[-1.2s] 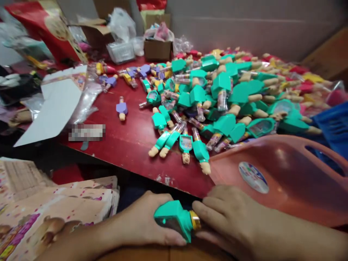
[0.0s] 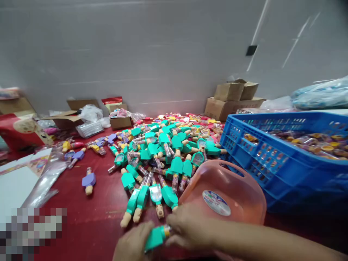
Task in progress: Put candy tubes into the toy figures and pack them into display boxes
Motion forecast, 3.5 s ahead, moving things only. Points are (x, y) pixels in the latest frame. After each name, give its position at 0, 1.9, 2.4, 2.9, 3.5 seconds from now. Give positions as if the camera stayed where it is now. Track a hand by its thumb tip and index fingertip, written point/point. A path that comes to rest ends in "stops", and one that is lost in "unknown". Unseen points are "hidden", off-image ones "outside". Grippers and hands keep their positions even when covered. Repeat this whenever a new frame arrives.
pile of green toy figures: (160, 159) (119, 149) (106, 149) (107, 149) (112, 142)
left hand: (151, 228)/(152, 215) (127, 176)/(129, 174) (116, 190)/(120, 185) (91, 204)/(89, 193) (92, 197)/(84, 195)

